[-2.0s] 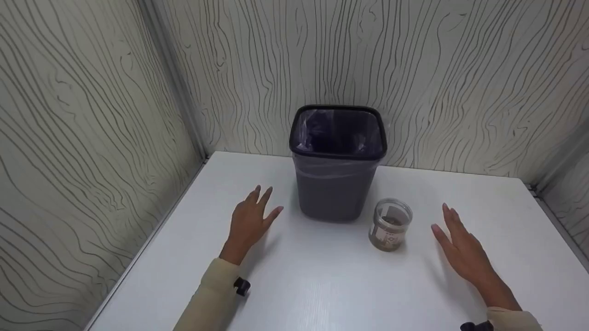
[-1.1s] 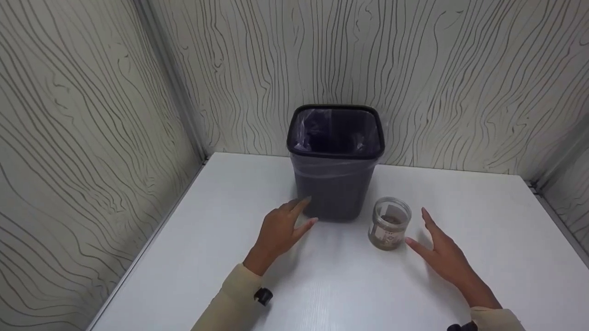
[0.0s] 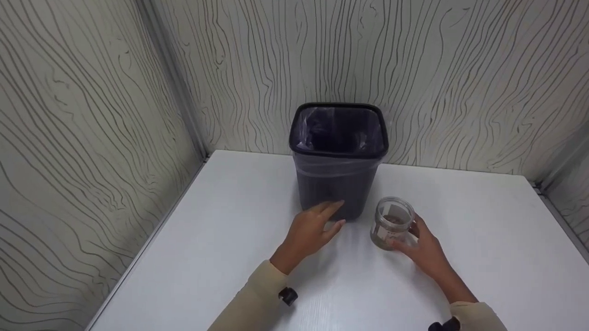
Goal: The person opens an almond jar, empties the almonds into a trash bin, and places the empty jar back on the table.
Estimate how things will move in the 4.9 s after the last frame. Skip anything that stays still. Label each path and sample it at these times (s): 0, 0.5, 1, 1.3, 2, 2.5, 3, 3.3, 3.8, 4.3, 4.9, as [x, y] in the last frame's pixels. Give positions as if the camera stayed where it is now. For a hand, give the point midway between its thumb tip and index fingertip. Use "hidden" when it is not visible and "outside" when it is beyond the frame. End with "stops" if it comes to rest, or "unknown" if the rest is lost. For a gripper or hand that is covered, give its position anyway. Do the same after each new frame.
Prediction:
clear almond jar with label: [391, 226] [391, 226] [391, 226] [391, 228] [389, 233] [384, 236] [378, 236] [374, 236] [373, 239] stops
clear plastic jar lid: [395, 211] [395, 211] [395, 211] [394, 214] [389, 219] [381, 221] [372, 225] [366, 224] [364, 228] stops
left hand: [351, 219] [358, 222] [360, 222] [360, 223] [361, 223] [365, 223] [369, 224] [373, 226] [380, 234] stops
right hand: [407, 231] [404, 229] [400, 230] [399, 231] [394, 235] [389, 238] [382, 242] [379, 242] [377, 242] stops

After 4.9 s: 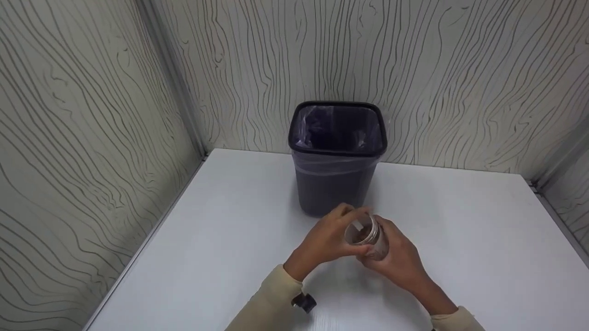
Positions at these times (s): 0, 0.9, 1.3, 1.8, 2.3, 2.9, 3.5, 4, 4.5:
clear almond jar with label: [370, 239] [370, 236] [370, 236] [371, 236] [372, 237] [376, 236] [377, 233] stops
clear plastic jar lid: [361, 228] [354, 220] [355, 219] [356, 219] [357, 220] [363, 218] [364, 214] [365, 209] [364, 209]
left hand: [379, 236] [373, 225] [373, 226] [374, 225] [375, 226] [373, 232] [374, 228] [376, 223] [377, 221]
right hand: [373, 242] [375, 239] [374, 243] [374, 242] [377, 241] [381, 241] [381, 237] [381, 233] [382, 232]

